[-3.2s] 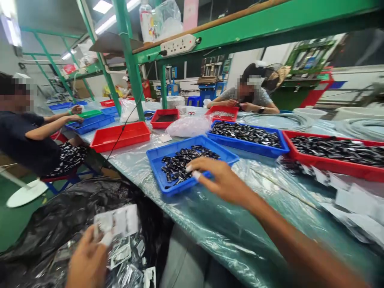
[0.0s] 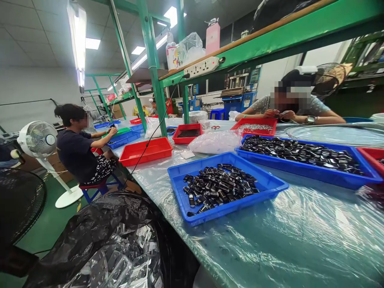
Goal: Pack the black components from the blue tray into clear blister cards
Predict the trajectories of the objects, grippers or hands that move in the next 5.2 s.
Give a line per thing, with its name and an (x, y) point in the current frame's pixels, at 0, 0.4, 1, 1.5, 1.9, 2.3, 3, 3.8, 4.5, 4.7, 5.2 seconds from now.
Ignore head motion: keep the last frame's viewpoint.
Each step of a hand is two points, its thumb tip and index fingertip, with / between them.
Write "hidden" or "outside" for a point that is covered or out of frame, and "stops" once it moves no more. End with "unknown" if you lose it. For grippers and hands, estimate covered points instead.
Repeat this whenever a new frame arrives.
thin wooden stick: hidden outside outside outside outside (379, 246) outside outside outside stops
clear blister card: hidden (311, 275) (323, 281) (323, 287) (309, 283) (303, 284) (292, 281) (264, 234) (219, 185) (200, 177) (202, 178)

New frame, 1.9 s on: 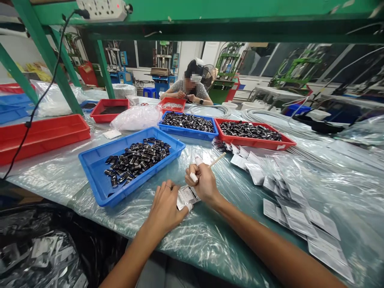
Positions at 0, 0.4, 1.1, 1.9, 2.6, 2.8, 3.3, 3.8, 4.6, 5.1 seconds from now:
thin wooden stick: (215, 162) (204, 164) (205, 170) (212, 168) (216, 167) stops
clear blister card: (187, 198) (185, 200) (180, 202) (167, 182) (128, 155) (113, 153) (115, 153) (109, 155) (111, 159) (120, 157)
left hand: (185, 203)/(182, 190) (184, 204)/(181, 193) (179, 205)/(176, 194) (163, 192)/(160, 179) (127, 157)/(130, 152) (109, 152)/(113, 151) (108, 150)/(113, 149) (113, 155)/(114, 150) (118, 160)/(114, 157) (124, 159)/(122, 159)
right hand: (192, 157)/(198, 179) (182, 168)/(192, 189) (181, 164)/(184, 188) (193, 172)/(190, 162) (134, 161)/(125, 146) (136, 149)/(132, 147) (123, 161)/(116, 148) (113, 159)/(111, 149) (120, 165)/(120, 159) (133, 165)/(130, 158)

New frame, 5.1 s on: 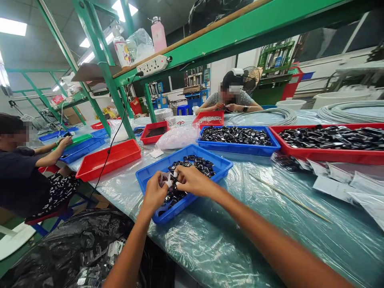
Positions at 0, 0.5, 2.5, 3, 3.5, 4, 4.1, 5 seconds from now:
thin wooden stick: (290, 198) (290, 198) hidden hidden hidden (278, 192) (278, 195) (255, 196)
clear blister card: (168, 179) (162, 174) hidden hidden hidden hidden hidden hidden
clear blister card: hidden hidden hidden hidden (231, 237) (242, 235) (240, 237) (230, 243)
left hand: (172, 181)/(170, 180) (164, 173)/(162, 171) unknown
right hand: (180, 187)/(177, 180) (186, 178)/(182, 176) (304, 200)/(296, 197) unknown

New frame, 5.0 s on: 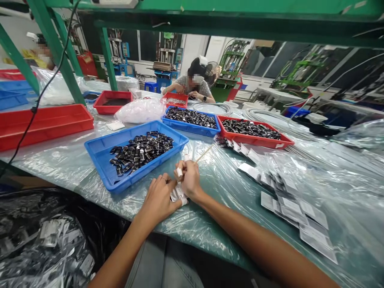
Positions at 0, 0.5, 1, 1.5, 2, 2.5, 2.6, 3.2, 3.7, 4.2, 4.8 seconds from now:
thin wooden stick: (203, 155) (207, 158) (187, 155) (201, 145) (197, 154) stops
clear blister card: (179, 194) (181, 194) (173, 195) (175, 182) (156, 169) (151, 166) (149, 166) (116, 138) (124, 144) (124, 146) (126, 149)
left hand: (183, 198)/(179, 185) (184, 202)/(179, 182) (175, 201)/(169, 186) (164, 196)/(167, 173) (154, 174)/(147, 160) (151, 173)/(150, 162) (151, 172)/(149, 162) (112, 140)/(110, 134) (128, 147)/(125, 142) (127, 146)/(126, 142) (131, 147)/(130, 145)
right hand: (182, 155)/(182, 172) (185, 161)/(191, 185) (169, 158)/(173, 178) (190, 160)/(197, 168) (165, 179)/(155, 168) (155, 180)/(150, 163) (152, 175)/(150, 163) (146, 142)/(142, 135) (138, 154)/(127, 138) (133, 152)/(128, 140) (129, 158)/(131, 145)

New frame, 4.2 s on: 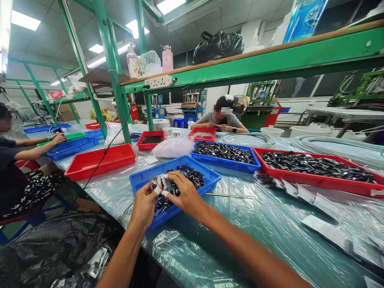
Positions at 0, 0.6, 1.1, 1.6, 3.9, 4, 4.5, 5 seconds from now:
thin wooden stick: (231, 196) (231, 196) (231, 196) (231, 196) (231, 196) (231, 196) (260, 187) (248, 193)
clear blister card: hidden hidden hidden hidden (243, 213) (243, 213) (229, 232) (225, 235)
right hand: (167, 190)/(164, 179) (163, 195)/(165, 182) (178, 183)/(172, 179) (168, 190)/(162, 180) unknown

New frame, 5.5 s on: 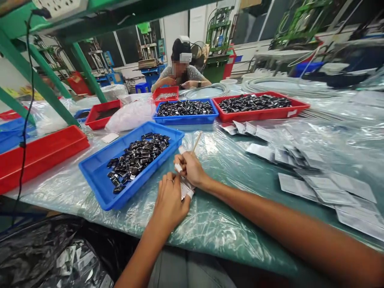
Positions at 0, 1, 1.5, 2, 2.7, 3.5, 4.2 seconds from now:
thin wooden stick: (196, 144) (210, 142) (180, 153) (198, 147) (187, 162) (225, 162) (225, 162)
clear blister card: (186, 190) (181, 186) (179, 195) (180, 188) (174, 192) (168, 173) (134, 149)
left hand: (185, 192)/(183, 178) (181, 197)/(173, 177) (180, 197)/(173, 187) (181, 200)/(170, 180) (173, 201)/(168, 188) (160, 183)/(161, 175) (126, 152)/(124, 149)
right hand: (179, 147)/(182, 167) (183, 145)/(188, 166) (164, 154)/(168, 176) (172, 153)/(180, 177) (162, 167)/(171, 188) (175, 180)/(164, 169) (131, 159)/(119, 141)

